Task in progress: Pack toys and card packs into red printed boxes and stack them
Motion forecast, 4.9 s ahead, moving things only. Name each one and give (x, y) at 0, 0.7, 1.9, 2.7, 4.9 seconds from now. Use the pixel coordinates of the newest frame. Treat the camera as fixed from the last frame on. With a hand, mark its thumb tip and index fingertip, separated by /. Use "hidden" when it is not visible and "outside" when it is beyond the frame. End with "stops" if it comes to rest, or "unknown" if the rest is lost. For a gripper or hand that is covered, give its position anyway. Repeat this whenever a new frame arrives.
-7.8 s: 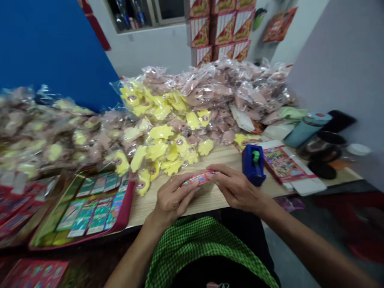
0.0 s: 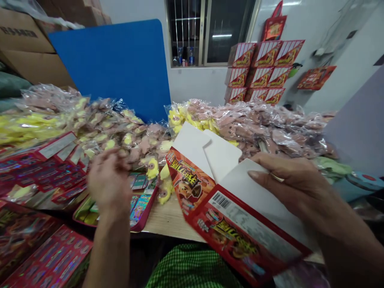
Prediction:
red and white display carton: (231, 206) (221, 183) (217, 228) (216, 238) (218, 196)
left hand: (123, 152)/(128, 156) (179, 193)/(180, 189) (187, 227)/(180, 201) (197, 208)/(191, 188) (210, 249)/(213, 254)
right hand: (249, 169)/(251, 183) (251, 198)/(235, 206) (253, 252)/(254, 216) (231, 211)/(227, 190) unknown

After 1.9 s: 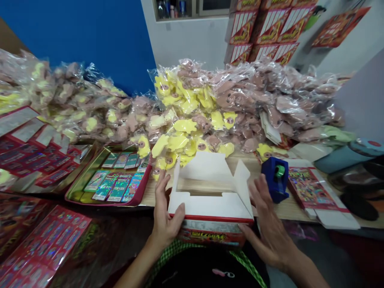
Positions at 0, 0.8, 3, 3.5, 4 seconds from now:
red and white display carton: (210, 202) (210, 209) (214, 170) hidden hidden
left hand: (180, 202)/(171, 179) (190, 184)/(186, 165) (205, 218)/(208, 221) unknown
right hand: (245, 220)/(249, 189) (226, 184)/(223, 165) unknown

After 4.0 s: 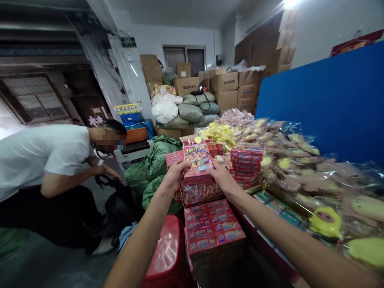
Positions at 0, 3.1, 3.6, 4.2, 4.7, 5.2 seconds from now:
stack of red printed boxes: (247, 162) hidden outside hidden outside hidden

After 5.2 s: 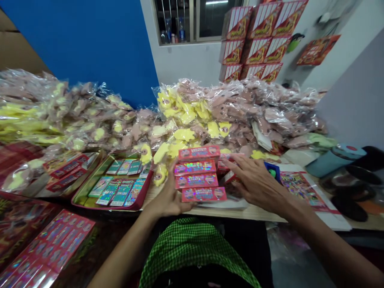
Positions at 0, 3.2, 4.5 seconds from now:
stack of red printed boxes: (199, 174) (211, 174) (211, 174)
left hand: (198, 205)/(178, 157) (239, 174)/(242, 157) (204, 175)/(209, 159)
right hand: (236, 179)/(222, 162) (306, 212)/(280, 175) (237, 184)/(232, 158)

